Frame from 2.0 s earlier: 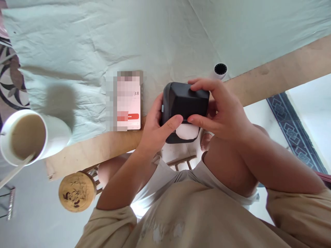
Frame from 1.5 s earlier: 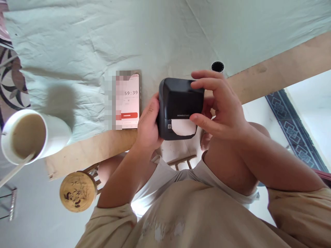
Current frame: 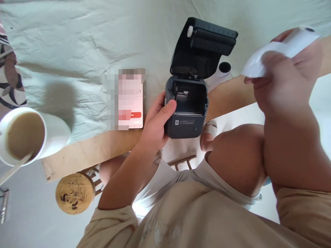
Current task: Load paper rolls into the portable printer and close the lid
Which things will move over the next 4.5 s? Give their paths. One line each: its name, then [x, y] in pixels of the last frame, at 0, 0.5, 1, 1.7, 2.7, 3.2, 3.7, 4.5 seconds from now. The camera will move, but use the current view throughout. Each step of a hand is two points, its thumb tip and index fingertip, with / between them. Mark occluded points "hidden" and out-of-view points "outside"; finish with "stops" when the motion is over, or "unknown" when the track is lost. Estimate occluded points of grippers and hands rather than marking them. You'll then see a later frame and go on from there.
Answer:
black portable printer: [187, 105] [187, 106] [184, 108] [185, 107] [187, 104] [188, 106] [190, 106] [194, 106]
thick white paper roll with narrow core: [282, 51] [263, 59] [249, 65] stops
thin white paper roll with wide black core: [219, 74] [219, 74] [217, 75] [224, 77] [193, 92] [192, 106] [195, 124] [202, 128]
left hand: [175, 94]/[180, 94] [175, 96]/[179, 94] [172, 98]/[178, 97] [172, 97]/[178, 94] [175, 94]/[180, 92] [186, 122]/[171, 83] [187, 126]/[173, 86] [186, 101]/[188, 94]
right hand: [262, 57]/[266, 51] [234, 80]/[246, 47] [210, 81]/[212, 63] [219, 82]/[235, 45] [201, 98]/[193, 100] [236, 81]/[239, 54] [203, 105]/[199, 76] [203, 110]/[196, 80]

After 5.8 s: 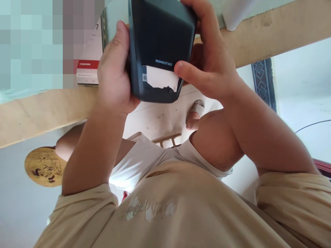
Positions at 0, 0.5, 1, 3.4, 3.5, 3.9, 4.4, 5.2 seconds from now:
black portable printer: [160, 48] [151, 49] [148, 47] [154, 46] [152, 46] [143, 46] [146, 49] [151, 50]
thick white paper roll with narrow core: [237, 12] [237, 12] hidden hidden [168, 36] [152, 41] [155, 39] [157, 44]
thin white paper roll with wide black core: [162, 78] [161, 86] [164, 48] [196, 25] stops
left hand: [130, 21]/[155, 24] [113, 22]/[138, 34] [134, 41]/[139, 23] [136, 34]/[144, 22] [134, 34]/[141, 21] [126, 36]/[136, 27] [145, 67]/[135, 22] [130, 53]/[138, 21]

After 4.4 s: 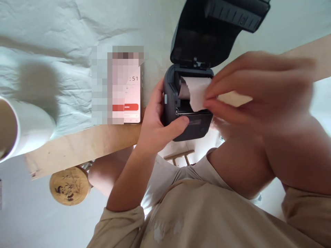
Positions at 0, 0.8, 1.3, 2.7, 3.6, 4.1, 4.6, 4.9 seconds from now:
black portable printer: [188, 101] [193, 102] [196, 102] [198, 105] [197, 101] stops
thick white paper roll with narrow core: [194, 90] [199, 95] [198, 104] [196, 127] [200, 95] [217, 101] [256, 71] [282, 51]
left hand: [189, 117]/[178, 80] [179, 109]/[180, 78] [195, 120]/[182, 78] [167, 83]/[185, 82] [181, 93]/[187, 80] [182, 92]/[187, 85] [187, 91]/[190, 88] [184, 90]/[190, 89]
right hand: [205, 106]/[209, 104] [214, 103]/[212, 108] unknown

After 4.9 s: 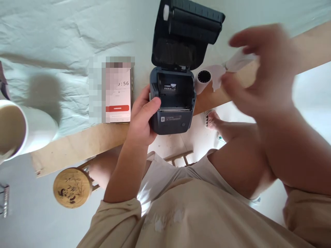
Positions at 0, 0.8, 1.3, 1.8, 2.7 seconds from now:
thin white paper roll with wide black core: [202, 81] [185, 87] [173, 91] [175, 101] [176, 120]
left hand: [158, 90]/[166, 89] [157, 92]/[165, 85] [153, 91]/[163, 89] [172, 108]/[163, 86] [145, 86]/[163, 86]

